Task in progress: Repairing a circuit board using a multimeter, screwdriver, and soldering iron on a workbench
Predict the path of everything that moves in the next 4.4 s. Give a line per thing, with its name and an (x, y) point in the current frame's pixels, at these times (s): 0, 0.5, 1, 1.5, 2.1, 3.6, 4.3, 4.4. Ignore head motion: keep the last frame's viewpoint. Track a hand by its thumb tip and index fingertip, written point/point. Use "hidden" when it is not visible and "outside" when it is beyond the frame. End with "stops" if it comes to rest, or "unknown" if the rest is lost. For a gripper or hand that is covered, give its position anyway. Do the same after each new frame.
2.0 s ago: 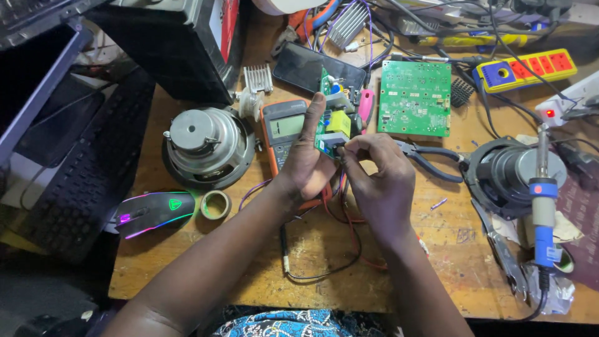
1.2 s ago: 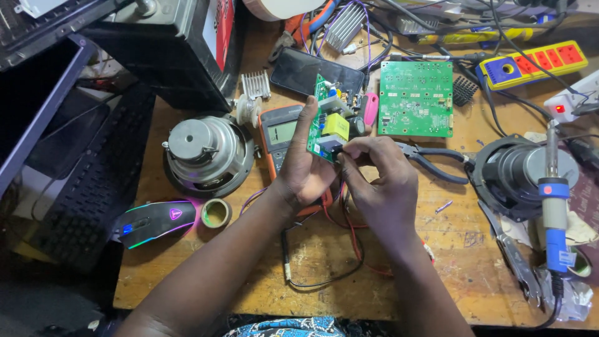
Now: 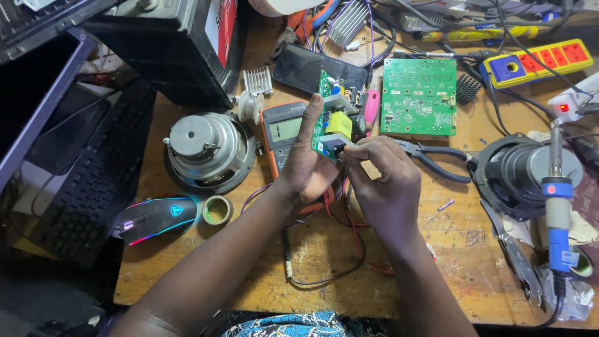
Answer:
green circuit board with yellow transformer: (334, 117) (334, 117) (331, 117) (333, 117) (337, 116) (370, 113) stops
left hand: (318, 96)/(351, 105) (320, 96)/(350, 103) (318, 98)/(349, 103) (318, 100)/(348, 104) (319, 96)/(352, 105) (366, 147)/(331, 75) (356, 137)/(335, 88) (356, 136)/(339, 92)
right hand: (344, 150)/(347, 150) (343, 148)/(348, 151) (342, 149)/(346, 150) (344, 150)/(348, 151) (341, 152)/(354, 137) (378, 146)/(377, 137) (403, 133)/(382, 138) (407, 133)/(382, 139)

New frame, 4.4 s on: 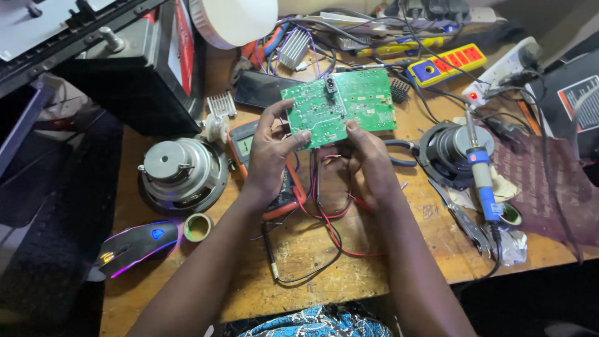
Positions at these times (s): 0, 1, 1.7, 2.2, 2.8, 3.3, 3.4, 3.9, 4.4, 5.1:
green circuit board with yellow transformer: (314, 113) (323, 118) (315, 116) (319, 127) (324, 127) (322, 126) (322, 125) (328, 130) (354, 137) (350, 135)
left hand: (310, 134)/(290, 100) (327, 151)/(324, 112) (318, 135)/(306, 113) (315, 126)/(309, 127) (315, 126)/(313, 127) (322, 128)/(317, 130) (321, 128)/(317, 131) (308, 130)/(320, 130) (305, 142)/(303, 146) (329, 201)/(329, 202)
right hand: (348, 123)/(331, 133) (352, 121)/(342, 127) (325, 136)/(330, 104) (330, 134)/(328, 117) (340, 127)/(332, 114) (339, 127)/(336, 115) (339, 127)/(335, 115) (334, 146)/(335, 110) (370, 129)/(361, 110) (369, 137)/(360, 99)

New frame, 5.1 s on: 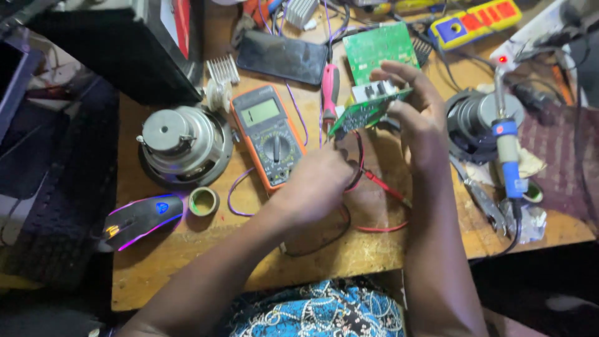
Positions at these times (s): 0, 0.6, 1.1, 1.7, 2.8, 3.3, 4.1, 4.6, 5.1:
green circuit board with yellow transformer: (368, 108) (364, 123) (358, 133) (357, 144) (357, 144) (357, 144) (357, 144) (357, 144) (357, 135)
pink-handled screwdriver: (329, 101) (329, 101) (329, 90) outside (461, 86) (452, 81) (461, 78) (465, 77) (470, 75)
left hand: (342, 179)/(341, 180) (309, 129)/(314, 122) (340, 107)/(319, 106) (422, 25)/(417, 6) (346, 90)/(339, 91) (343, 95)/(355, 89) (351, 101)/(356, 91) (350, 91)/(353, 80) (359, 151)/(361, 115)
right hand: (391, 110)/(383, 66) (379, 112)/(381, 86) (398, 91)/(379, 88) (390, 99)/(367, 87) (404, 84)/(389, 83) (396, 88)/(381, 90) (398, 85)/(383, 86) (405, 80)/(390, 85) (413, 77)/(395, 82)

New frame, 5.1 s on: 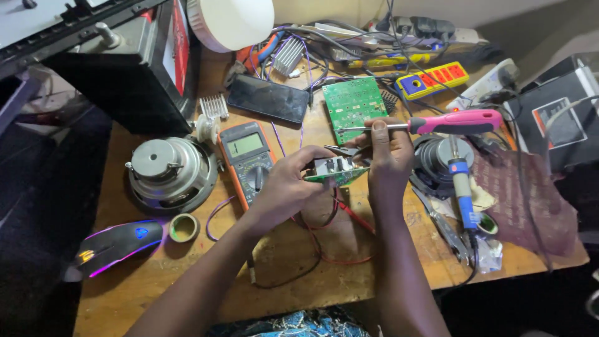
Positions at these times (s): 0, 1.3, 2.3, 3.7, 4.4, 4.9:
green circuit board with yellow transformer: (335, 171) (327, 158) (325, 157) (318, 152) stops
pink-handled screwdriver: (424, 125) (400, 106) (391, 104) (376, 87) (362, 73) (366, 92)
left hand: (336, 184)/(337, 154) (328, 161)/(326, 138) (327, 160)/(323, 137) (327, 158)/(324, 135) (327, 160)/(324, 131) (329, 160)/(326, 130)
right hand: (380, 124)/(366, 128) (354, 116)/(346, 125) (346, 117)/(338, 124) (326, 120)/(325, 101) (325, 118)/(334, 117) (321, 128)/(340, 127)

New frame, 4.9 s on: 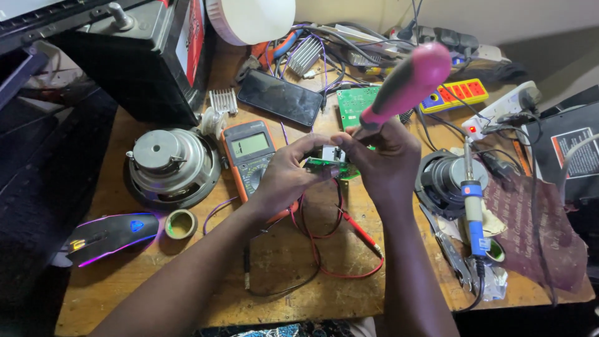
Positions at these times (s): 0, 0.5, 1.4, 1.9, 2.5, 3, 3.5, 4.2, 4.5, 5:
green circuit board with yellow transformer: (329, 163) (333, 163) (330, 161) (335, 170) (347, 169) (346, 167) (345, 167) (347, 175) (351, 176) (352, 172)
pink-handled screwdriver: (388, 105) (395, 90) (398, 94) (390, 98) (388, 102) (388, 105) (389, 92) (403, 105) (390, 114) (407, 104)
left hand: (340, 172)/(340, 140) (340, 173)/(339, 141) (338, 168)/(337, 137) (342, 153)/(347, 139) (342, 154)/(353, 147) (341, 148)/(346, 146) (340, 149)/(346, 153) (341, 157)/(348, 160) stops
right hand: (336, 139)/(356, 139) (346, 132)/(356, 136) (345, 130)/(345, 117) (337, 138)/(354, 138) (346, 138)/(352, 135) (363, 134)/(399, 82) (371, 97)/(419, 46) (374, 114)/(420, 51) (359, 117)/(409, 61) (373, 90)/(428, 64)

